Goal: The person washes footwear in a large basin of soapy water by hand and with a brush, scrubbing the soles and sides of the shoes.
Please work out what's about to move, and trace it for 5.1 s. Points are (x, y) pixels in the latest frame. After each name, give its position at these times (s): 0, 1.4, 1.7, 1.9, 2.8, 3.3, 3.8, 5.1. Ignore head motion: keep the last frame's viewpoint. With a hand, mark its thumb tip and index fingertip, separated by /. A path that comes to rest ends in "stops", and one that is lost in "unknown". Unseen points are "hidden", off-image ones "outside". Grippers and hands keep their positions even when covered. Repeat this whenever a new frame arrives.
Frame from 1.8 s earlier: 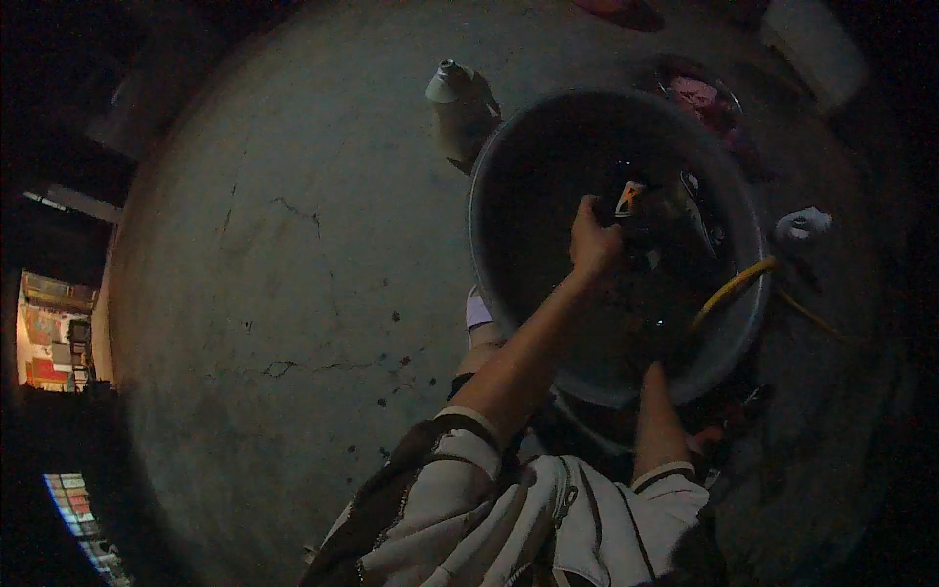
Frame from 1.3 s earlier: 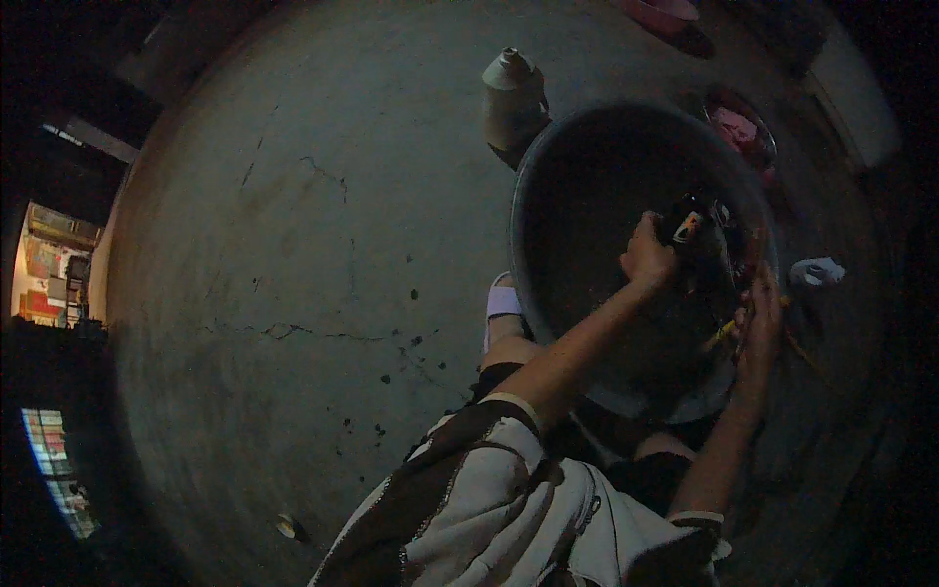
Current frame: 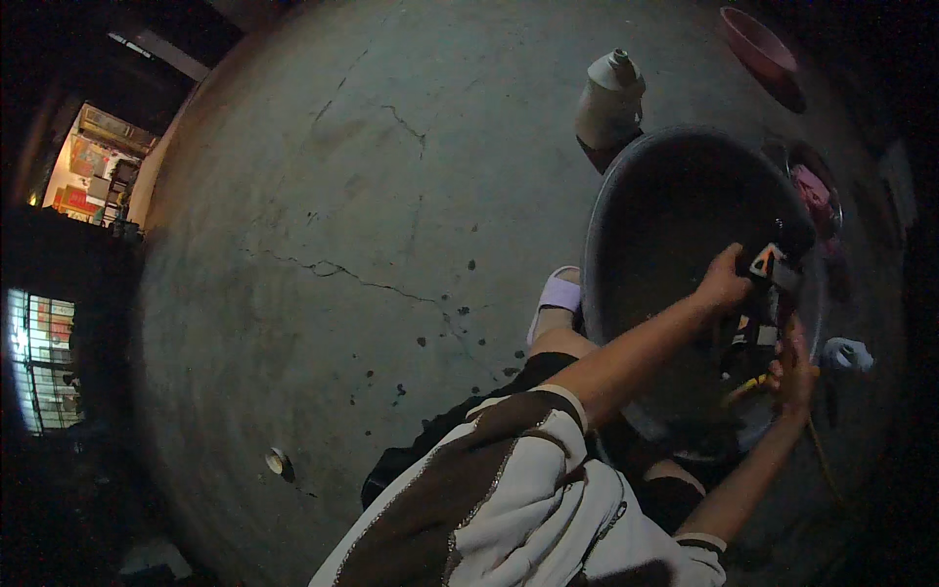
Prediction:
black sandal with cream straps: (763, 293) (739, 340) (748, 361) (763, 363) (760, 303) (744, 287) (721, 281) (732, 313)
wooden scrub brush with red bristles: (788, 338) (792, 382) (796, 358) (827, 330) (783, 355) (761, 365) (783, 390) (721, 398)
left hand: (751, 283)/(745, 251) (745, 301)/(744, 307) (751, 334)/(754, 331) (768, 330)/(774, 331) (746, 286)/(754, 287) (722, 286)/(722, 277) (707, 275)/(702, 248) (733, 291)/(722, 266)
right hand: (800, 336)/(792, 322) (779, 430)/(787, 399) (780, 405)/(795, 379) (828, 358)/(831, 338) (708, 393)/(705, 390) (769, 379)/(768, 365) (756, 438)/(777, 404) (716, 420)/(726, 393)

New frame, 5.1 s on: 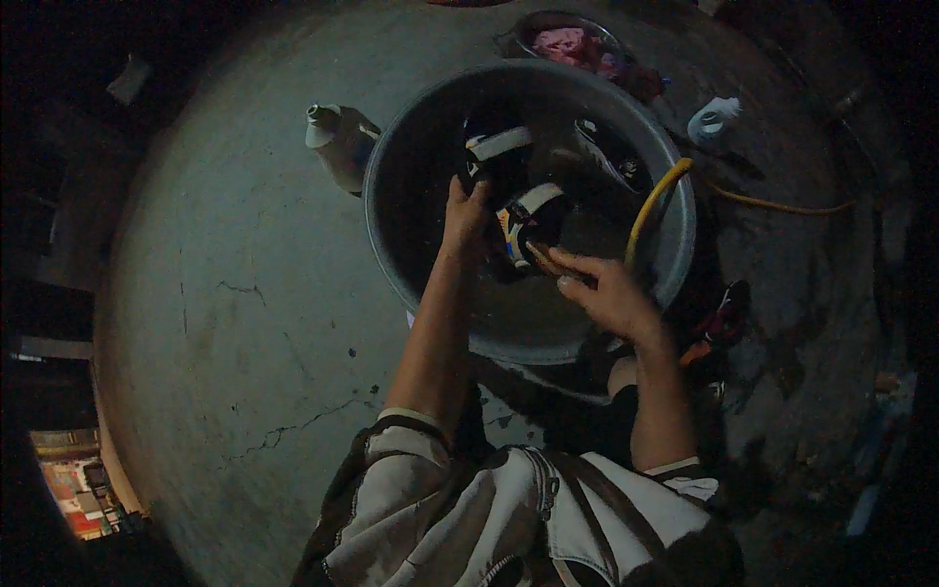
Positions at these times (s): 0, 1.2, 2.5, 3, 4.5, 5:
black sandal with cream straps: (512, 194) (484, 190) (521, 193) (479, 169) (708, 396) (716, 378)
wooden scrub brush with red bristles: (552, 261) (534, 250) (598, 177) (541, 161) hidden hidden
left hand: (488, 179)/(473, 171) (469, 178)/(447, 173) (485, 170)/(503, 163) (468, 176)/(486, 170) (450, 161)/(473, 166) (461, 167)/(479, 164)
right hand: (563, 282)/(556, 253) (541, 266)/(536, 235) (572, 236)/(584, 210) (534, 237)/(588, 189) (687, 435)/(681, 435) (746, 396)/(747, 399)

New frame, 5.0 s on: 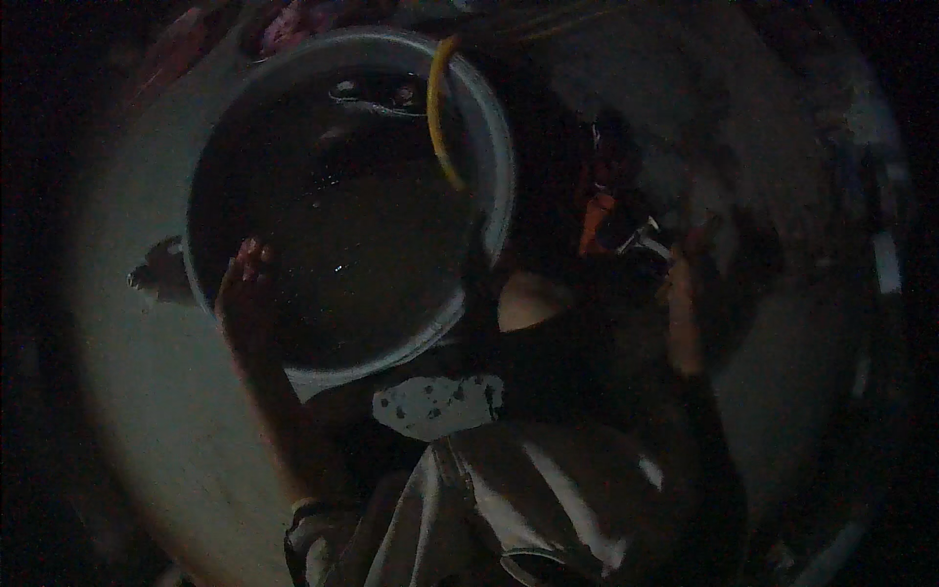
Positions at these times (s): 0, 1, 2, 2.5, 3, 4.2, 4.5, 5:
black sandal with cream straps: (359, 153) (360, 157) (352, 260) (233, 272) (230, 299) (247, 265) (265, 260) (295, 252)
wooden scrub brush with red bristles: hidden (375, 136) (362, 247) (265, 260) (250, 305) (321, 178) (347, 173) (354, 148)
left hand: (239, 263)/(253, 243) (227, 281)/(244, 256) (238, 298)/(246, 281) (238, 324)/(246, 316) (221, 320)/(237, 294) (247, 264)/(270, 243) (260, 262)/(265, 249) (287, 258)/(294, 235)
right hand: (683, 250)/(687, 249) (395, 150)/(395, 123) (394, 261)/(383, 235) (310, 276)/(297, 233) (305, 266)/(265, 261) (331, 233)/(341, 216) (344, 228)/(359, 214) (368, 197)/(384, 174)

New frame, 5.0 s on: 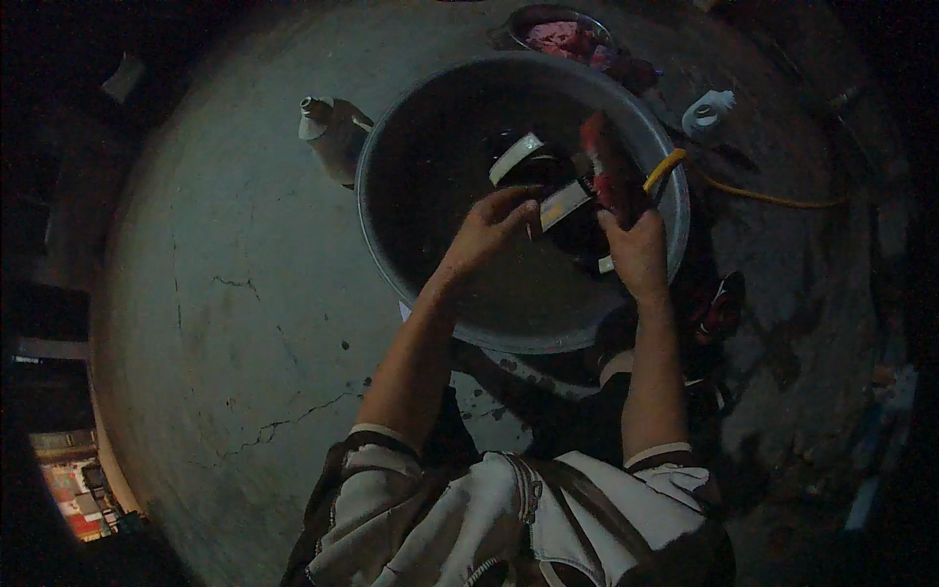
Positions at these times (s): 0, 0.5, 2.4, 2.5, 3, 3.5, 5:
black sandal with cream straps: (555, 203) (511, 214) (492, 207) (497, 191) (488, 177) (493, 181) (505, 176)
wooden scrub brush with red bristles: (612, 173) (610, 156) (546, 158) (591, 144) (520, 187) (531, 170) (582, 176)
left hand: (523, 201)/(525, 191) (515, 194)/(506, 180) (492, 177)/(488, 173) (477, 169)/(485, 164) (475, 166)/(482, 173) (489, 182)/(478, 172) (516, 182)/(515, 173)
right hand: (599, 212)/(613, 207) (596, 192)/(618, 180) (545, 188)/(556, 155) (584, 167)/(599, 136) (519, 243)/(528, 197) (542, 200)/(555, 163) (540, 202)/(557, 187)

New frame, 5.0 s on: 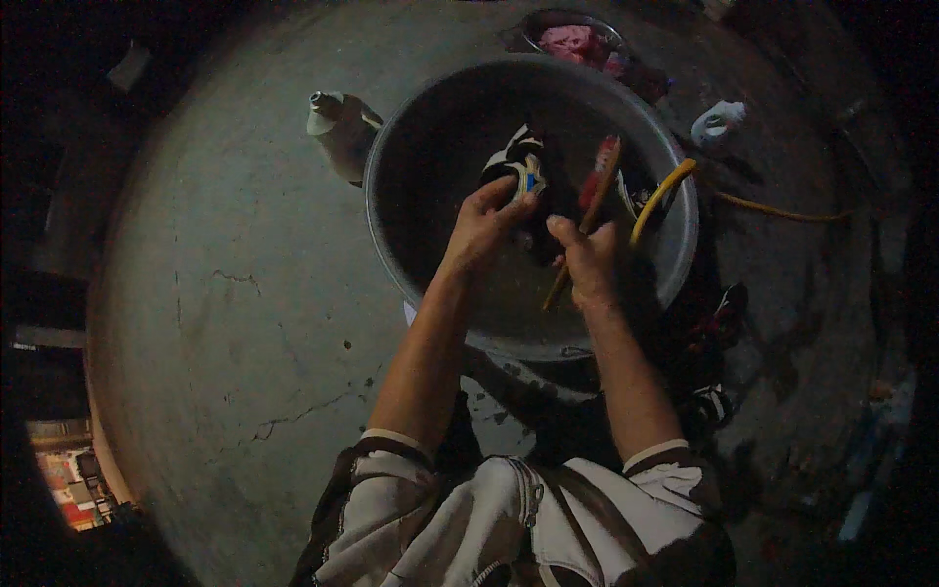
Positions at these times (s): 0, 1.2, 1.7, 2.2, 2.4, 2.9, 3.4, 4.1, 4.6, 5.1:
black sandal with cream straps: (521, 188) (563, 204) (550, 194) (541, 194) (511, 187) (503, 182) (518, 179) (539, 200) (539, 211) (550, 224)
wooden scrub brush with red bristles: (597, 191) (606, 253) (601, 210) (590, 181) (594, 179) (526, 219) (567, 175) (546, 192) (578, 185) (597, 186)
left hand: (532, 195)/(530, 185) (548, 232)/(549, 205) (526, 201)/(529, 207) (527, 201)/(529, 198) (515, 194)/(514, 189) (499, 183)/(511, 183) (526, 193)/(526, 190) (548, 235)/(549, 219) (554, 243)/(564, 232) (559, 246)/(559, 242)
right hand: (555, 216)/(571, 200) (592, 198)/(595, 182) (569, 210)/(574, 184) (572, 204)/(591, 194) (577, 210)/(606, 185) (532, 257)/(542, 217) (562, 202)/(574, 175) (548, 225)/(555, 192) (556, 218)/(597, 190) (566, 215)/(586, 209)

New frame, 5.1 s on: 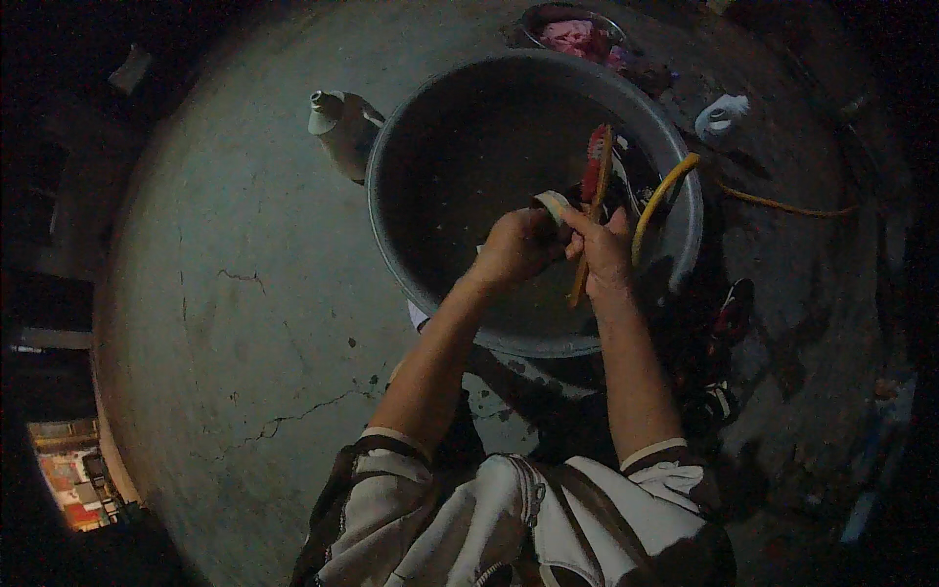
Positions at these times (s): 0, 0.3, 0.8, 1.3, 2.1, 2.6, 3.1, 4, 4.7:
black sandal with cream straps: (550, 217) (531, 223) (532, 201) (510, 192) (497, 175) (535, 187) (518, 182) (538, 193) (558, 192)
wooden scrub brush with red bristles: (596, 179) (569, 177) (567, 188) (526, 203) (493, 198) (511, 177) (556, 170) (656, 177) (622, 154)
left hand: (560, 238)/(559, 235) (517, 191)/(545, 212) (527, 184)/(553, 190) (477, 167)/(527, 175) (443, 157)/(497, 155) (472, 171)/(517, 173) (463, 160)/(535, 165) (463, 179)/(520, 177) (520, 185)/(544, 193)
right hand: (566, 208)/(585, 202) (546, 219)/(576, 202) (545, 227)/(587, 205) (528, 256)/(531, 219) (506, 239)/(520, 203) (523, 206)/(530, 177) (565, 205)/(576, 169) (631, 189)/(664, 182) (604, 190)/(634, 170)

